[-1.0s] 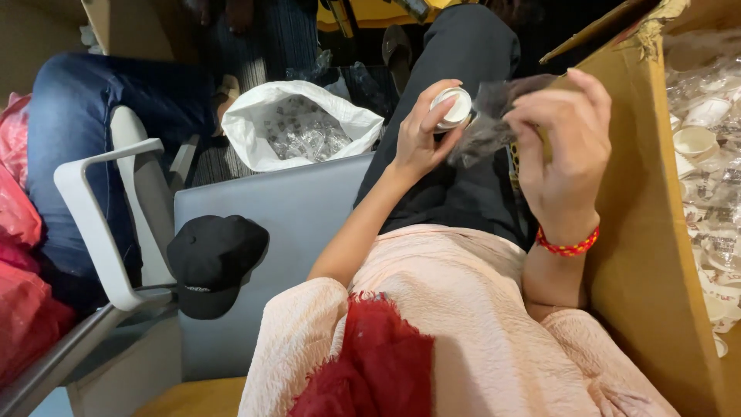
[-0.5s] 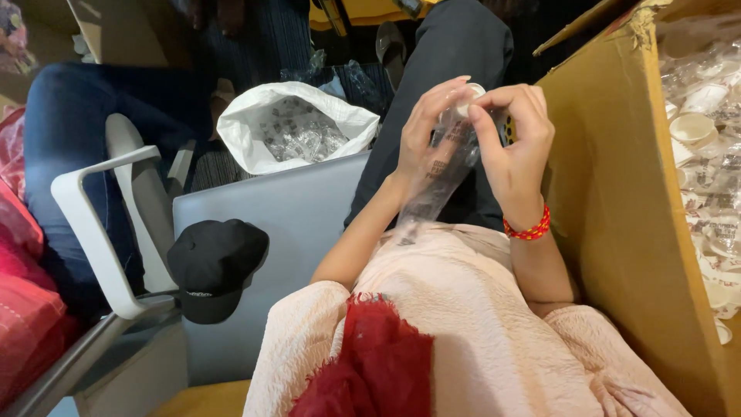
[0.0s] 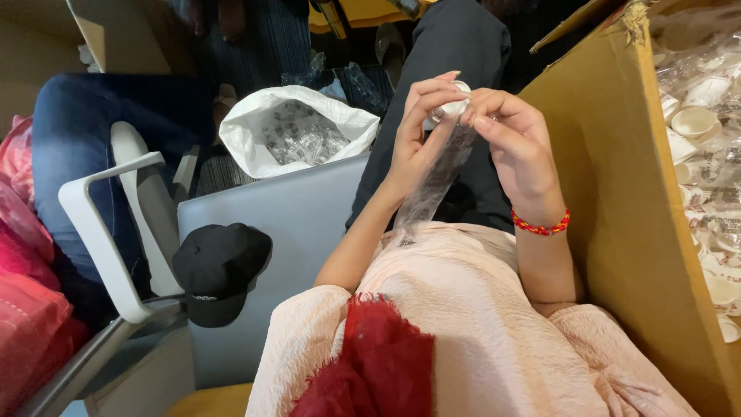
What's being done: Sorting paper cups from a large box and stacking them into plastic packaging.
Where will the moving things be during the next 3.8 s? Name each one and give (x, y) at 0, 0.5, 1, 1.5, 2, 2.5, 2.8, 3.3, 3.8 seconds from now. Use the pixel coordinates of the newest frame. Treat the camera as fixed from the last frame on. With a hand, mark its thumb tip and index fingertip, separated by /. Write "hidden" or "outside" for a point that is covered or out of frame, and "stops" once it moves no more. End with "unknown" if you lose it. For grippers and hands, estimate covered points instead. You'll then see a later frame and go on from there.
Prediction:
stack of white paper cups: (450, 103) (448, 109) (456, 100) (451, 106) (440, 101) (437, 104) (434, 104) (458, 126) (504, 134)
clear printed plastic sleeve: (438, 171) (446, 164) (418, 233) (424, 180) (393, 165) (374, 105) (432, 99) (466, 134) (498, 142)
left hand: (455, 120)/(457, 96) (447, 121)/(457, 97) (453, 121)/(461, 112) (434, 119)/(439, 124) (410, 98)/(413, 103) (415, 94)/(410, 93) (401, 101)/(403, 110) (426, 105)/(420, 110) (490, 133)/(482, 128)
right hand: (483, 122)/(476, 124) (467, 173)/(469, 175) (461, 193)/(459, 194) (469, 95)/(469, 99) (461, 89)/(460, 92) (466, 87)/(465, 92) (459, 96)/(459, 96) (459, 109)/(465, 101) (530, 133)/(540, 135)

